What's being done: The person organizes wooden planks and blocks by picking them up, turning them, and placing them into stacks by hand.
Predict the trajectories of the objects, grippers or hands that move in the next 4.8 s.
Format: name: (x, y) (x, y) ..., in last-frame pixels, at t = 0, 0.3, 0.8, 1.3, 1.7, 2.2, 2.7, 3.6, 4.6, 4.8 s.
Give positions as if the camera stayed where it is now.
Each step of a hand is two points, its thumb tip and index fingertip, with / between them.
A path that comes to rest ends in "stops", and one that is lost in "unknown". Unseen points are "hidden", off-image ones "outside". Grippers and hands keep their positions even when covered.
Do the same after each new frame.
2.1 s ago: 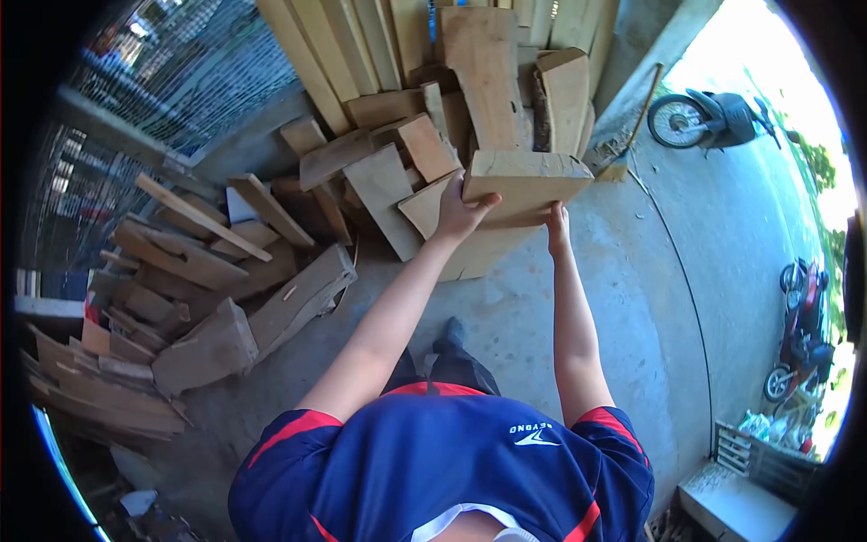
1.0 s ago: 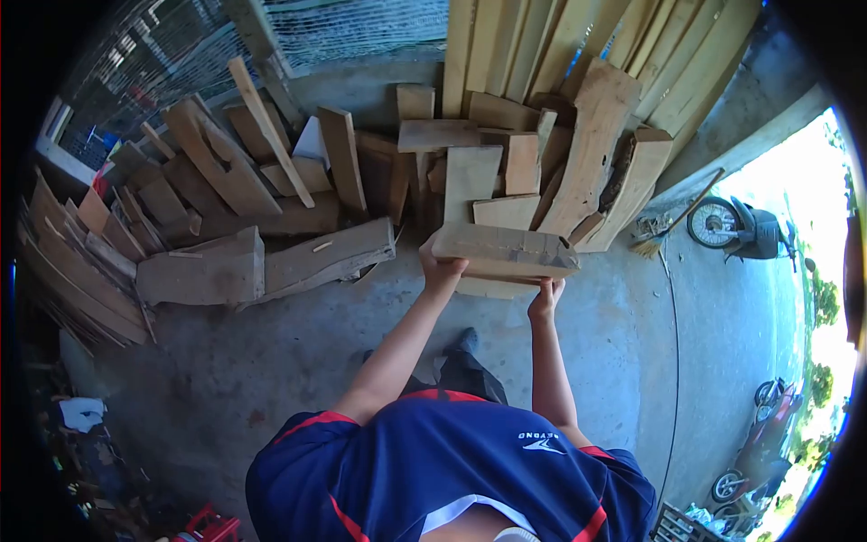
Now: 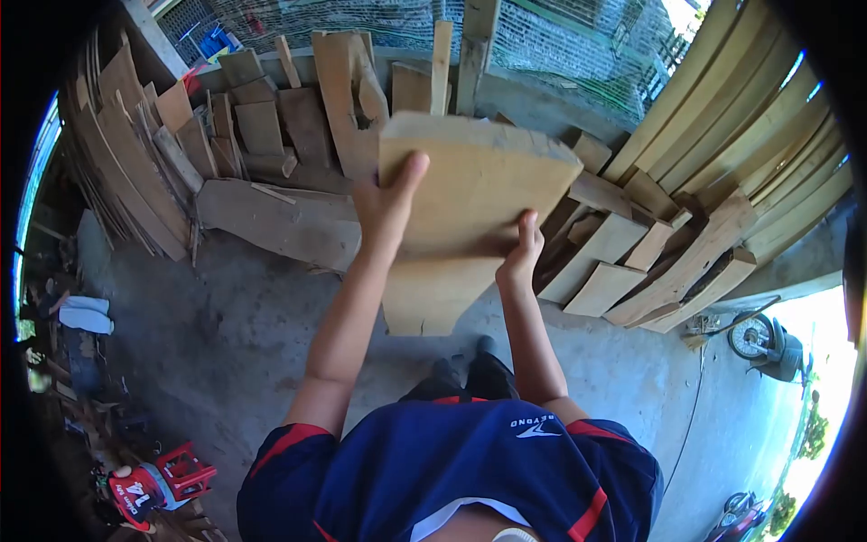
long wide pale plank: (458, 230) (435, 138) (443, 78) (450, 95) (496, 110) (484, 95) (465, 83) (474, 68) (470, 79) (470, 79)
left hand: (420, 155)/(412, 162) (369, 30)/(369, 39) outside (410, 25)/(410, 33) (471, 33)/(462, 40) (469, 19)/(468, 29) (447, 9)/(443, 21) outside/(460, 5) (431, 37)/(426, 45) (399, 159)/(392, 169)
right hand: (532, 213)/(513, 210) (510, 95)/(491, 108) (504, 40)/(493, 48) (488, 74)/(484, 79) (542, 104)/(544, 104) (528, 82)/(526, 88) (510, 50)/(507, 55) (515, 30)/(515, 41) (498, 74)/(513, 89) (476, 175)/(471, 188)

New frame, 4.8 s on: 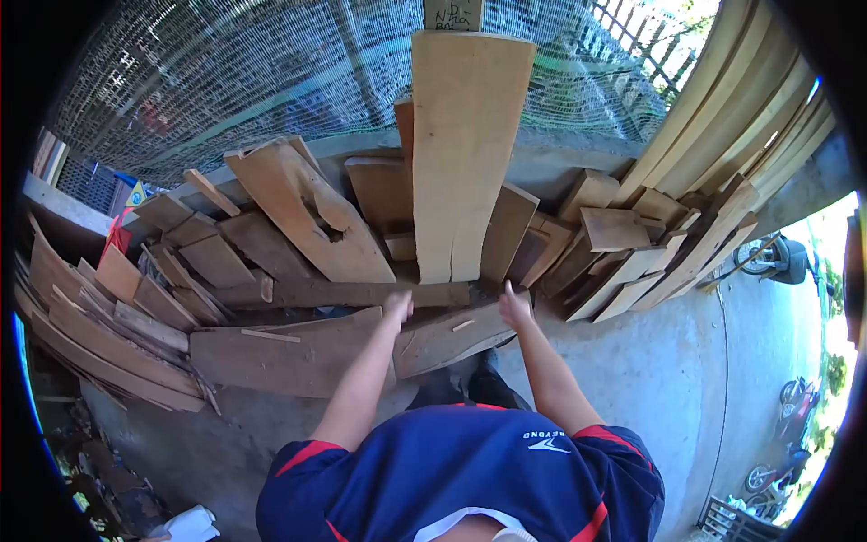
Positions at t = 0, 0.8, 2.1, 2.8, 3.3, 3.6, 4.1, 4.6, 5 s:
small rectangular brown board: (615, 229) (615, 229) (615, 229) (617, 228) (608, 229) (608, 229) (628, 292) (606, 373) (550, 405)
left hand: (410, 289)/(409, 305) (447, 372)/(440, 368) (587, 256)/(582, 261) (597, 236)/(580, 240) (589, 234)/(580, 238) (589, 236)/(584, 240) (612, 298)/(597, 296) (597, 386)/(578, 385) (537, 426)/(518, 427)
right hand: (506, 284)/(506, 300) (558, 397)/(558, 390) (628, 398)/(624, 400) (648, 232)/(652, 228) (631, 225)/(637, 235) (632, 216)/(636, 226) (653, 297)/(644, 298) (630, 371)/(620, 369) (581, 395)/(572, 391)

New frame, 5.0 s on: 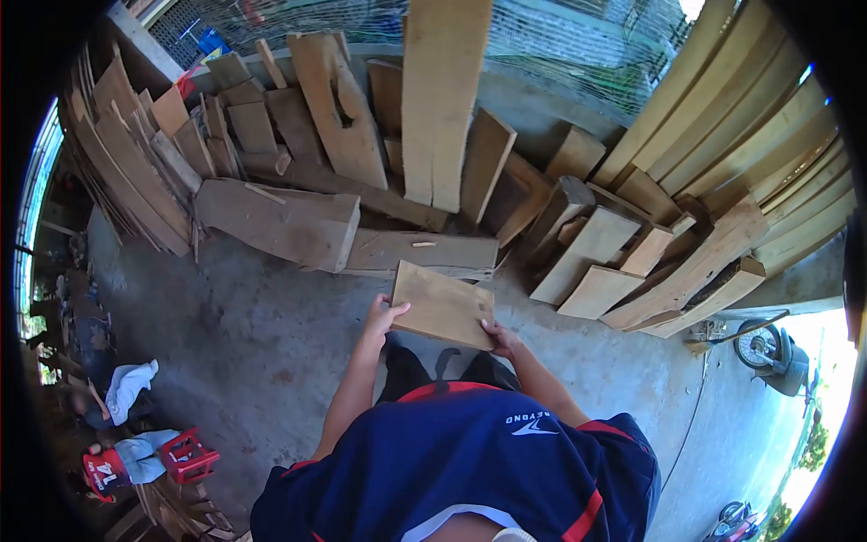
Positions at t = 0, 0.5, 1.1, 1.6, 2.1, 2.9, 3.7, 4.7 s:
small rectangular brown board: (442, 305) (335, 269) (344, 226) (360, 195) (377, 158) (395, 154) (397, 168) (388, 172)
left hand: (409, 305)/(395, 301) (294, 273)/(287, 265) (306, 224)/(300, 218) (333, 173)/(331, 171) (371, 156)/(371, 148) (387, 150)/(391, 142) (386, 163)/(388, 158) (328, 253)/(327, 256)
right hand: (483, 320)/(479, 319) (371, 291)/(377, 284) (391, 228)/(373, 237) (388, 213)/(392, 231) (370, 218)/(369, 223) (378, 241)/(377, 245) (378, 251)/(376, 254) (389, 237)/(387, 241)

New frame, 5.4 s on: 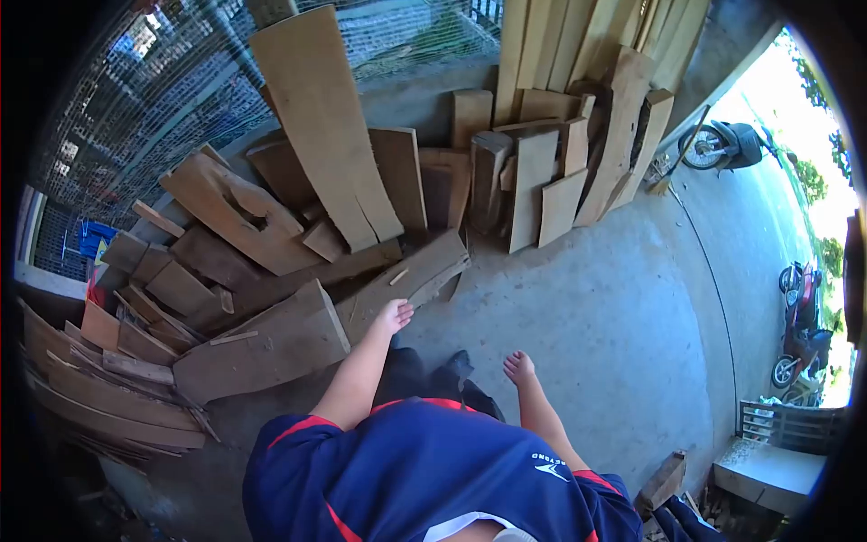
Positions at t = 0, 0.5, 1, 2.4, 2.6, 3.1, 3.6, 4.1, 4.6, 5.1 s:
short pale square board: (561, 207) (561, 207) (561, 207) (562, 203) (562, 205) (565, 220) (567, 223) (540, 280) (471, 310) (416, 302)
left hand: (403, 300)/(408, 300) (459, 266)/(465, 268) (508, 184)/(506, 186) (564, 255)/(560, 258) (562, 249)/(558, 251) (557, 259)/(555, 262) (576, 223)/(567, 203) (535, 275)/(529, 270) (462, 328)/(458, 324) (388, 309)/(381, 309)
right hand: (519, 350)/(511, 351) (543, 346)/(534, 347) (590, 310)/(582, 314) (563, 191)/(555, 180) (557, 187)/(556, 187) (574, 205)/(572, 206) (580, 217)/(577, 215) (537, 274)/(536, 270) (468, 325)/(472, 315) (440, 288)/(438, 276)

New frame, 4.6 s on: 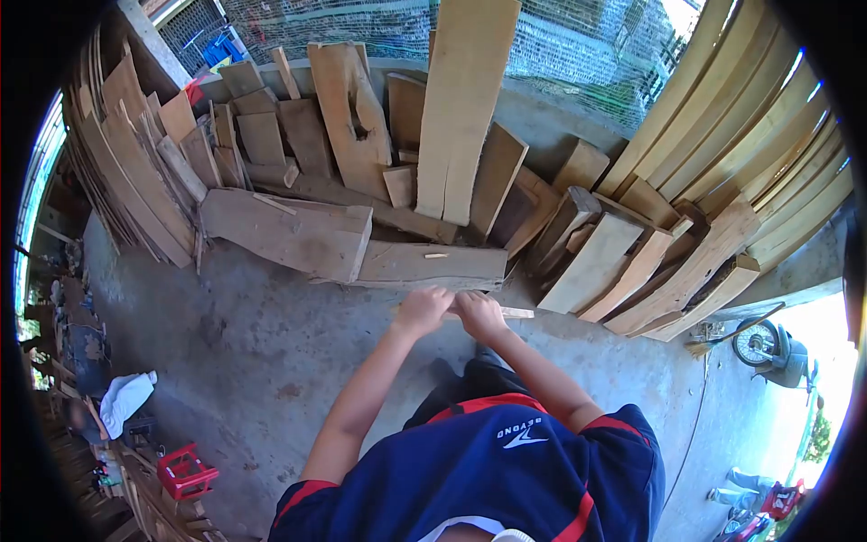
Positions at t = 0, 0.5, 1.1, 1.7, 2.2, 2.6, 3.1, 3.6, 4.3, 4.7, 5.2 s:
short pale square board: (467, 310) (428, 266) (409, 230) (419, 198) (420, 188) (424, 174) stops
left hand: (446, 308)/(446, 302) (404, 253)/(399, 249) (385, 206)/(381, 202) (397, 173)/(396, 170) (400, 156)/(405, 155) (408, 146)/(409, 137) (370, 148)/(392, 149) (165, 94)/(167, 87) (114, 125)/(124, 147) outside outside/(745, 520)
right hand: (453, 309)/(462, 305) (456, 273)/(462, 263) (438, 223)/(441, 225) (443, 190)/(443, 190) (439, 170)/(439, 168) (433, 156)/(438, 148) (368, 153)/(375, 144) (278, 80)/(272, 74) (346, 289)/(323, 270) (543, 492)/(523, 479) (647, 493)/(636, 489)

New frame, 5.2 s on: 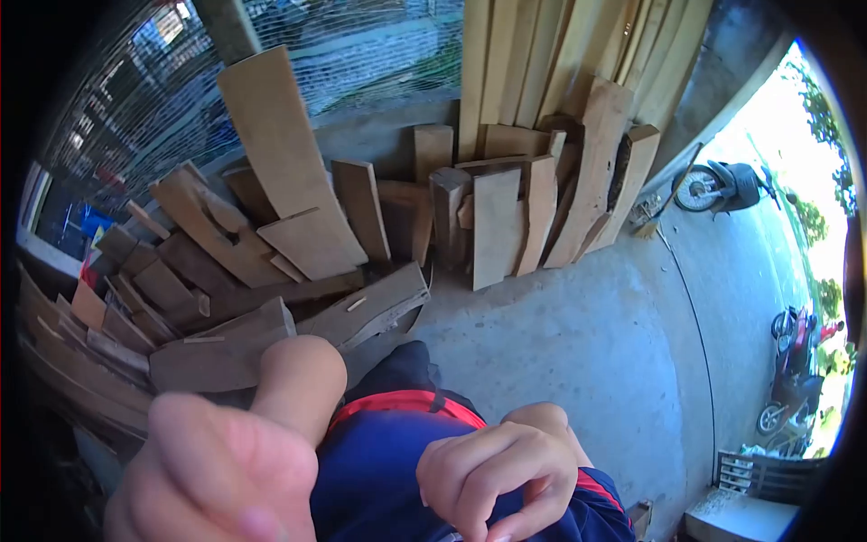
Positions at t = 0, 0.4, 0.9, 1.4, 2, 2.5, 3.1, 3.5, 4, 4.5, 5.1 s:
medium grey-tan plank: (496, 226) (496, 226) (492, 223) (497, 233) (512, 230) (504, 216) (441, 231) (378, 263) (289, 264) (217, 226) (211, 225)
right hand: outside (534, 234)/(526, 244) (542, 270)/(536, 275) (546, 245)/(545, 250) (540, 232)/(545, 214) (546, 205)/(548, 201) (454, 242)/(463, 235) (357, 296)/(366, 292) (250, 283)/(259, 279) (177, 226)/(185, 222) (168, 232)/(173, 227)

